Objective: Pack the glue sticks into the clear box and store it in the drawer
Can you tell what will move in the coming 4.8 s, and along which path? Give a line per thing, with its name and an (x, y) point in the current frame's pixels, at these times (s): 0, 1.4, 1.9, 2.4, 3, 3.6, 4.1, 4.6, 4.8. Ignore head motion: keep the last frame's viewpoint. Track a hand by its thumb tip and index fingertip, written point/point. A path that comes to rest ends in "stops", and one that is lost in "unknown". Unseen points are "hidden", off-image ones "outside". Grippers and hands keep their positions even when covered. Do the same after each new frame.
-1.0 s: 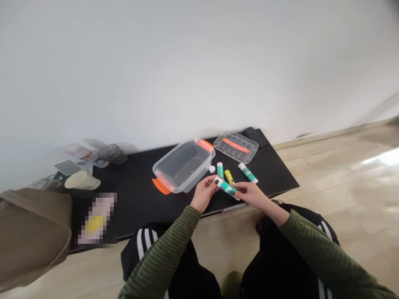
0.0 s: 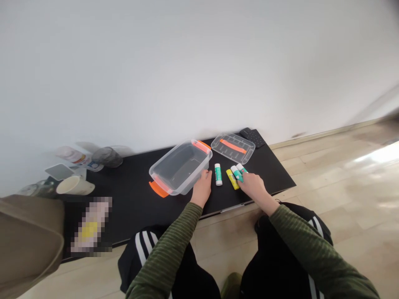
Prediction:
clear plastic box with orange latches: (181, 168) (181, 168) (181, 168) (181, 168) (181, 168) (184, 171) (194, 186) (197, 188) (196, 189)
green and white glue stick: (218, 174) (218, 170) (224, 187) (225, 186) (222, 189) (224, 173) (181, 195) (185, 205) (186, 209)
left hand: (207, 182)/(212, 172) (208, 180)/(208, 177) (210, 177)/(212, 174) (213, 181)/(213, 175) (213, 187)/(212, 177) (163, 181)/(159, 172) (173, 201)/(167, 193) (176, 203)/(171, 195) (177, 202)/(171, 194)
right hand: (240, 181)/(244, 180) (220, 175)/(223, 170) (231, 192)/(225, 185) (232, 191)/(226, 184) (227, 193)/(221, 187) (229, 178)/(225, 174) (191, 198)/(193, 193) unknown

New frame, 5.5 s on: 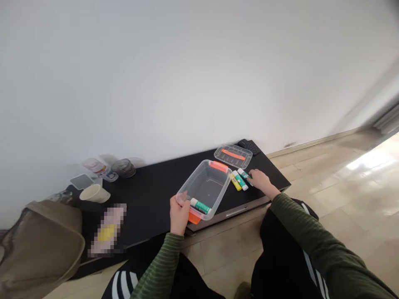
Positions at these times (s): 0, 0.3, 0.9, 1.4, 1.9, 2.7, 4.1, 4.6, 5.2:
green and white glue stick: (240, 180) (240, 180) (240, 180) (240, 180) (240, 180) (240, 182) (208, 187) (209, 194) (208, 195)
green and white glue stick: (246, 176) (244, 176) (220, 169) (202, 198) (203, 200) stops
right hand: (248, 178)/(250, 176) (247, 180)/(248, 178) (222, 176)/(221, 171) (208, 202)/(206, 198) (207, 199)/(205, 198) (243, 180)/(242, 178) (211, 190)/(214, 187) (217, 197)/(213, 193) (240, 166)/(239, 163)

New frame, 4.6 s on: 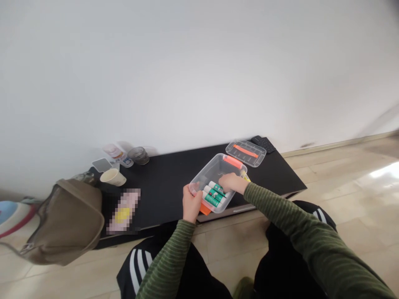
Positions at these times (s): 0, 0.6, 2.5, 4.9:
clear lid with orange handle: (246, 152) (246, 152) (246, 152) (223, 174)
yellow glue stick: (246, 178) (246, 178) (221, 184) (237, 181)
left hand: (200, 193)/(195, 185) (200, 192)/(195, 185) (201, 191)/(197, 184) (197, 169)/(200, 173)
right hand: (227, 192)/(223, 188) (253, 163)/(252, 160) (223, 186)/(220, 184) (238, 150)/(240, 155)

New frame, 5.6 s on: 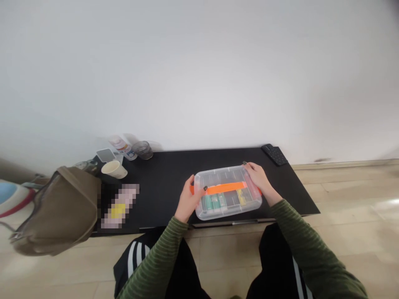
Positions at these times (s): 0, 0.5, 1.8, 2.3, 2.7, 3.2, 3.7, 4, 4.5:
clear plastic box with orange latches: (228, 195) (228, 197) (231, 191) (232, 192) (232, 195) (233, 199) (233, 200) (239, 222) outside
clear lid with orange handle: (227, 189) (227, 190) (229, 186) (230, 187) (231, 188) (232, 191) (232, 192) (237, 215) (251, 292)
white drawer with metal handle: (244, 223) (244, 223) (244, 223) (244, 223) (244, 223) (246, 226) (255, 259) (266, 294) (266, 294)
right hand: (245, 164)/(243, 170) (250, 172)/(247, 176) (249, 183)/(247, 175) (267, 209)/(262, 212) (239, 225)/(240, 228) (242, 226)/(243, 228) (245, 259)/(244, 267) (281, 247)/(271, 237) (271, 257)/(263, 239)

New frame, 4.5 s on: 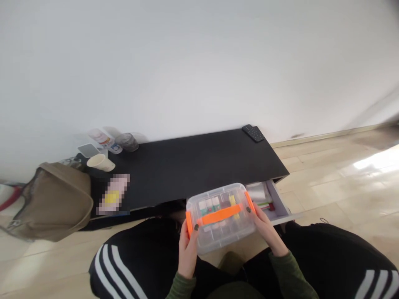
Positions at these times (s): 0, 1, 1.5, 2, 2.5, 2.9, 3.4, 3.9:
clear plastic box with orange latches: (220, 218) (214, 214) (212, 207) (212, 207) hidden hidden hidden hidden
clear lid with orange handle: (220, 216) (214, 211) (212, 204) (212, 204) hidden hidden hidden hidden
white drawer with metal handle: (240, 229) (240, 229) (240, 229) (238, 217) (233, 195) (232, 193) stops
left hand: (197, 226)/(193, 215) (197, 218)/(197, 213) (216, 238)/(218, 245) (215, 227)/(217, 235) (211, 204)/(213, 205) (212, 203)/(212, 196) (194, 264)/(210, 247) (198, 201)/(194, 180)
right hand: (248, 209)/(244, 201) (234, 212)/(232, 207) (233, 228)/(232, 234) (230, 218)/(231, 226) (225, 200)/(222, 200) (223, 201)/(220, 194) (262, 253)/(247, 237) (245, 191)/(240, 172)

